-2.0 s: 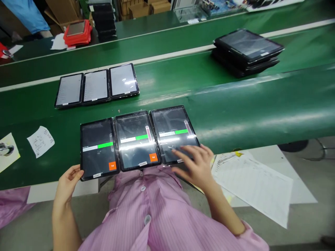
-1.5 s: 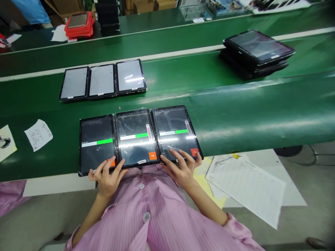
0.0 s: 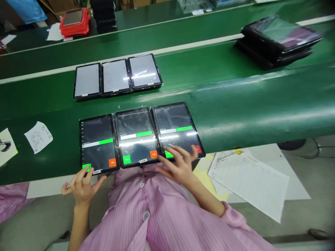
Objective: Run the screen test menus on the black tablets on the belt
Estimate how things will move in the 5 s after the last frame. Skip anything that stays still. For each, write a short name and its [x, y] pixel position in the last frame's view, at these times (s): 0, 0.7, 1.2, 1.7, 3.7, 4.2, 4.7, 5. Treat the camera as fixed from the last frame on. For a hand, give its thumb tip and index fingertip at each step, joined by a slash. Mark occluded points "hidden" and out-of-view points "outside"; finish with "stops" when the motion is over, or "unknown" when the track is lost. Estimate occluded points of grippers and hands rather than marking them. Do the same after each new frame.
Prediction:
tray of three black tablets: [137, 137] [137, 137] [137, 137] [152, 132] hidden hidden hidden hidden
left hand: [102, 176]/[92, 170] [114, 119]/[107, 116] [134, 117]/[145, 111] [141, 113]/[146, 111] unknown
right hand: [154, 166]/[156, 157] [187, 108]/[186, 105] [188, 107]/[186, 108] [186, 106]/[187, 106] [204, 124]/[204, 131] [202, 125]/[199, 109] [210, 138]/[209, 117] [196, 141]/[195, 120]

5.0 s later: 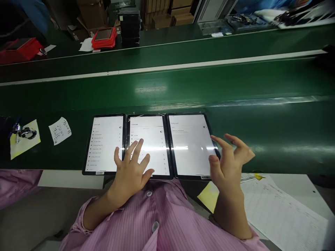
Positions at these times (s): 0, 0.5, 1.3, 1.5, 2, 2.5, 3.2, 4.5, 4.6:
left hand: [149, 166]/[147, 154] [109, 158]/[94, 142] [125, 165]/[126, 156] [136, 165]/[131, 150] [97, 166]/[79, 146] [121, 166]/[113, 149] [145, 157]/[137, 142] unknown
right hand: [213, 156]/[212, 135] [234, 162]/[231, 143] [215, 162]/[213, 151] [216, 163]/[216, 152] [206, 161]/[202, 149] [218, 167]/[203, 155] [196, 163]/[196, 146] [188, 155]/[185, 142] [189, 151]/[186, 138]

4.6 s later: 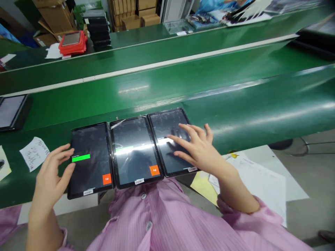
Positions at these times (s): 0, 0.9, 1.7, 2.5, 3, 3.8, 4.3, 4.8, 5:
right hand: [173, 148]/[169, 136] [157, 130]/[152, 120] [148, 132]/[141, 121] [207, 96]/[185, 99] [189, 98]/[178, 105] [188, 102]/[181, 112] [190, 104]/[177, 108] [227, 117]/[202, 112] [215, 120]/[191, 114]

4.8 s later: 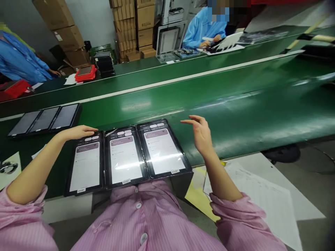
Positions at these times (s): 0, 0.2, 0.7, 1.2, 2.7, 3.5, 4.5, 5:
left hand: [98, 134]/[100, 131] [97, 136]/[99, 130] [74, 180]/[87, 174] [89, 166]/[94, 154] [105, 139]/[103, 135] [129, 138]/[134, 130] [130, 143]/[138, 135] [119, 147]/[122, 134]
right hand: [194, 124]/[180, 122] [182, 126]/[170, 123] [142, 189]/[136, 161] [139, 160]/[139, 144] [173, 135]/[171, 129] [174, 134]/[172, 128] [174, 134]/[172, 128] [181, 137]/[176, 131]

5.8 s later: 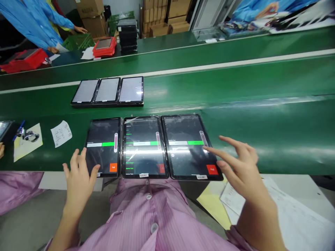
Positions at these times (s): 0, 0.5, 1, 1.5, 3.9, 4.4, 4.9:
tray of three black tablets: [143, 147] [143, 147] [143, 147] [143, 147] [154, 139] [234, 127] outside
tray of three black tablets: [108, 91] [108, 91] [108, 91] [108, 91] [108, 91] [108, 91] [165, 76]
left hand: [99, 163]/[88, 146] [117, 134]/[117, 123] [121, 122]/[120, 122] [134, 122]/[141, 116] unknown
right hand: [216, 159]/[202, 150] [202, 125]/[200, 119] [202, 126]/[201, 122] [203, 127]/[201, 122] [230, 144]/[216, 149] unknown

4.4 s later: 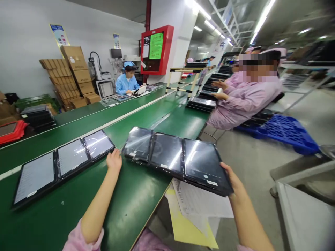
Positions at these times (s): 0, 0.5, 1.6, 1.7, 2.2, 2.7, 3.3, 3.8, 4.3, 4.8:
tray of three black tablets: [143, 157] [168, 125] stops
tray of three black tablets: [72, 158] [76, 154] [73, 169] [76, 176] [90, 208] [80, 247] stops
left hand: [110, 152]/[118, 148] [40, 188]/[34, 184] [21, 197]/[16, 199] [20, 196]/[16, 198] outside unknown

